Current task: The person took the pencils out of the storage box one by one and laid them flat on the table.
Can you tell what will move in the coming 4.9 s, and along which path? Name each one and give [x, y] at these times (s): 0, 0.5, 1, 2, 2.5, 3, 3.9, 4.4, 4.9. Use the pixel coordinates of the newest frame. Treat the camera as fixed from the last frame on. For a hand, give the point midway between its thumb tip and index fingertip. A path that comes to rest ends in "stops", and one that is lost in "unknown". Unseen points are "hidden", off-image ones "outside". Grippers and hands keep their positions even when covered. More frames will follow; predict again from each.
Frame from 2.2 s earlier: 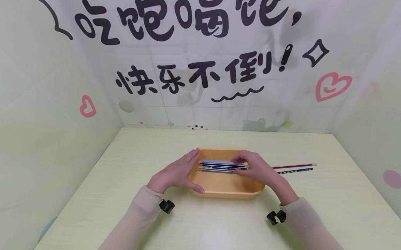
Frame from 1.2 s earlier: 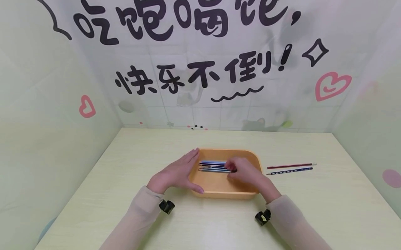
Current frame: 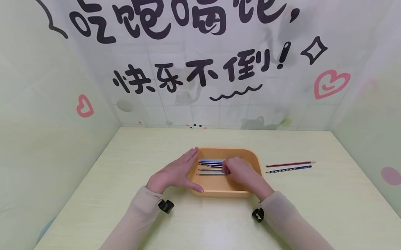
teal-gray pencil: [220, 174] [221, 176] [220, 173] [244, 165] [266, 167] [286, 170] [295, 173] [293, 174] [292, 176]
right hand: [221, 173] [219, 177] [222, 176] [242, 166] [261, 167] [282, 171] [292, 173] stops

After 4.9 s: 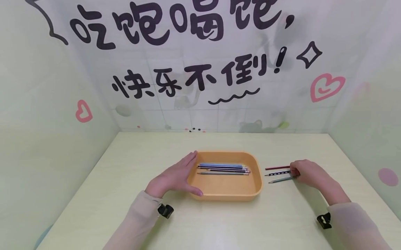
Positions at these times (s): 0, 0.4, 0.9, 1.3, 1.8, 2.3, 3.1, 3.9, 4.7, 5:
right hand: [290, 176] [291, 176] [284, 172] [275, 167] [261, 164] [249, 163] [232, 167] [219, 174] [217, 176] [218, 179]

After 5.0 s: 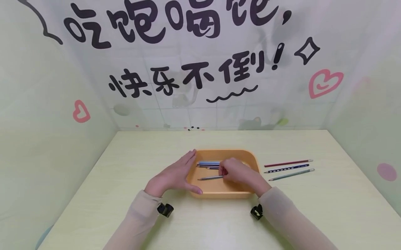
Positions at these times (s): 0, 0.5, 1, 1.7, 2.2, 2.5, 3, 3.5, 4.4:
teal-gray pencil: [222, 177] [221, 176] [223, 173] [231, 165] [238, 161] [248, 158] [268, 160] [281, 166] [292, 175]
right hand: [216, 177] [216, 179] [219, 175] [226, 169] [233, 163] [241, 160] [261, 162] [274, 168] [286, 176]

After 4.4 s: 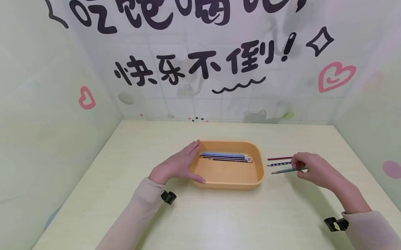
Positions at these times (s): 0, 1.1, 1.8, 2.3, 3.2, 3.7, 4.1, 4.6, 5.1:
right hand: [290, 171] [292, 175] [292, 175] [290, 175] [272, 162] [260, 155] [250, 153] [238, 152] [226, 152]

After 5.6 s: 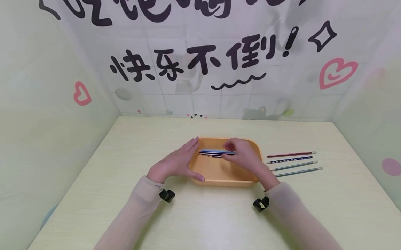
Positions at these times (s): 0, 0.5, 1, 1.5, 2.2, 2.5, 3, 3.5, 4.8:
short black pencil: [229, 158] [229, 158] [229, 158] [228, 160] [228, 165] [228, 166] [228, 165] [234, 160] [275, 155]
right hand: [218, 152] [215, 154] [216, 157] [218, 159] [218, 166] [216, 168] [218, 165] [223, 160] [264, 155]

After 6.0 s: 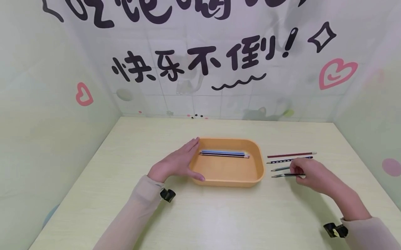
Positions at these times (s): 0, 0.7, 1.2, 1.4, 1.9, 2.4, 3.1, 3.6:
right hand: [288, 177] [286, 180] [288, 180] [289, 180] [288, 181] [270, 171] [228, 160] [219, 161]

